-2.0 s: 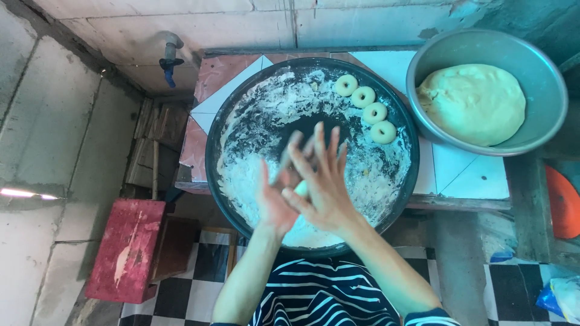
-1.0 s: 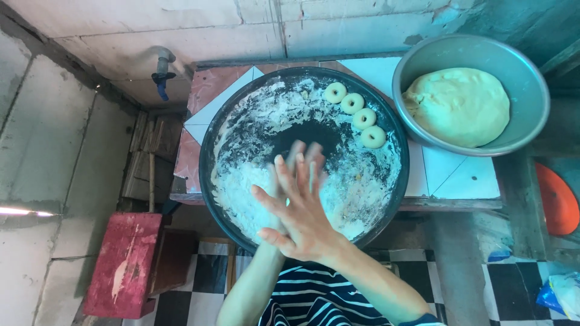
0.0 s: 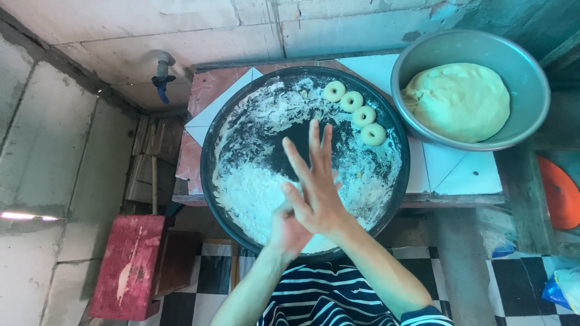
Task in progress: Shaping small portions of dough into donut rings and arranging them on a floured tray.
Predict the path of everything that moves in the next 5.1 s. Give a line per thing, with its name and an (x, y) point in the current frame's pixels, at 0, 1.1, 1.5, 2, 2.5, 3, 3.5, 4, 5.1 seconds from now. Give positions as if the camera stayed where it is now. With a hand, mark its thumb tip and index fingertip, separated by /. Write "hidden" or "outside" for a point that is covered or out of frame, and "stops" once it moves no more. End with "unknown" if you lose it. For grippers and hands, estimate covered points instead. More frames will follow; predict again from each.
left hand: (290, 187)/(299, 157) (232, 183)/(274, 147) (228, 174)/(278, 142) (233, 170)/(291, 143) (228, 172)/(277, 153) (231, 174)/(266, 137) (246, 198)/(264, 148) (282, 192)/(302, 164) (253, 177)/(280, 151)
right hand: (280, 187)/(279, 146) (256, 236)/(249, 189) (254, 230)/(250, 183) (267, 210)/(268, 160) (263, 216)/(261, 168) (253, 244)/(251, 191) (249, 242)/(242, 203) (274, 214)/(280, 171) (256, 238)/(248, 192)

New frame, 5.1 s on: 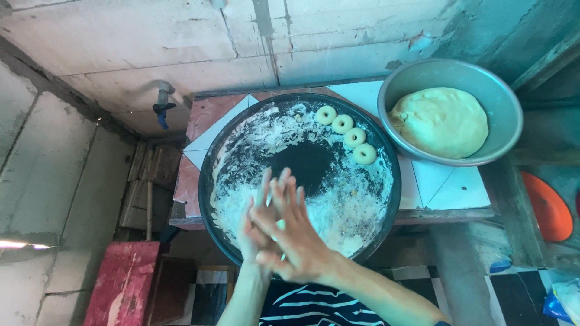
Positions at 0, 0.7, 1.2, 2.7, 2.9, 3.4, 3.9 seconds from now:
small pale dough piece: (281, 224) hidden hidden (300, 216) (300, 215) (299, 213) (293, 218)
left hand: (252, 194)/(278, 169) (293, 191)/(316, 175) (281, 183)/(298, 157) (265, 202)/(298, 173) (250, 238)/(248, 186) (272, 188)/(309, 168) (273, 190)/(299, 159)
right hand: (256, 255)/(247, 209) (289, 205)/(290, 162) (288, 206)/(290, 161) (261, 219)/(273, 169) (268, 216)/(276, 165) (311, 202)/(315, 150) (302, 216)/(291, 168)

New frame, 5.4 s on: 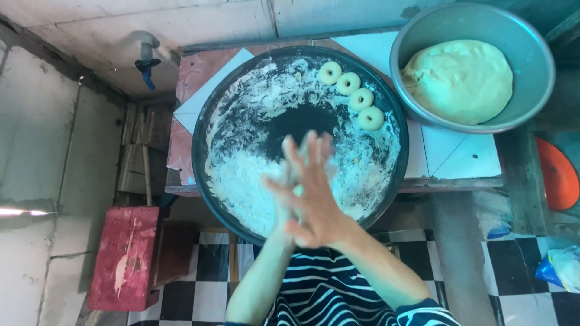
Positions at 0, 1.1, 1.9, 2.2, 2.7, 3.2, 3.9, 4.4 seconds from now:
small pale dough piece: hidden (293, 191) (291, 201) (289, 202) (284, 196) (289, 197) (277, 177) (298, 154)
left hand: (252, 167)/(284, 127) (262, 155)/(297, 126) (249, 170)/(282, 127) (248, 174)/(280, 127) (241, 166)/(278, 121) (244, 175)/(280, 121) (219, 153)/(267, 108) (243, 145)/(279, 125)
right hand: (280, 231)/(258, 181) (273, 149)/(282, 98) (263, 165)/(270, 106) (265, 163)/(267, 106) (274, 156)/(282, 103) (276, 150)/(277, 105) (280, 185)/(282, 153) (293, 159)/(303, 141)

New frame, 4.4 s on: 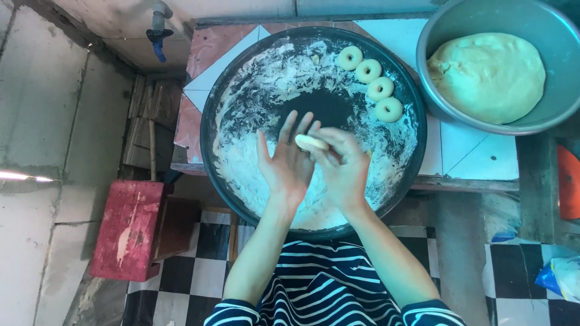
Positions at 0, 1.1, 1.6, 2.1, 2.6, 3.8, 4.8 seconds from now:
small pale dough piece: (311, 143) (295, 180) (292, 183) (294, 184) (295, 185) (313, 156) (315, 153)
left hand: (255, 130)/(293, 111) (248, 140)/(306, 98) (243, 151)/(300, 104) (241, 150)/(301, 101) (234, 146)/(301, 101) (310, 164)/(304, 130) (312, 165)/(306, 146)
right hand: (306, 149)/(318, 130) (285, 142)/(307, 85) (281, 144)/(292, 89) (287, 142)/(299, 86) (299, 138)/(298, 102) (308, 157)/(316, 136) (311, 161)/(318, 130)

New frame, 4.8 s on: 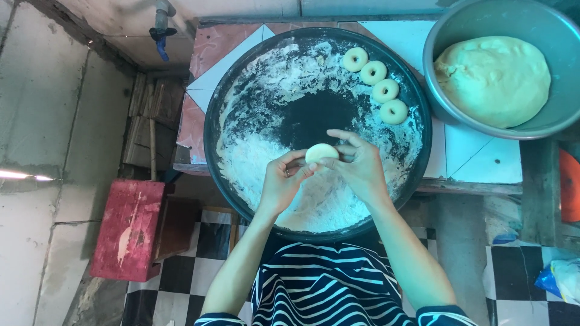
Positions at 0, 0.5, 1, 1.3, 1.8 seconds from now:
small pale dough piece: (322, 155) (314, 165) stops
left hand: (319, 167)/(312, 148) (340, 187)/(327, 144) (337, 179)/(323, 146) (334, 178)/(325, 150) (334, 178)/(320, 149)
right hand: (318, 163)/(325, 132) (316, 167)/(321, 140) (304, 175)/(321, 134) (303, 171)/(319, 136) (311, 165)/(319, 133)

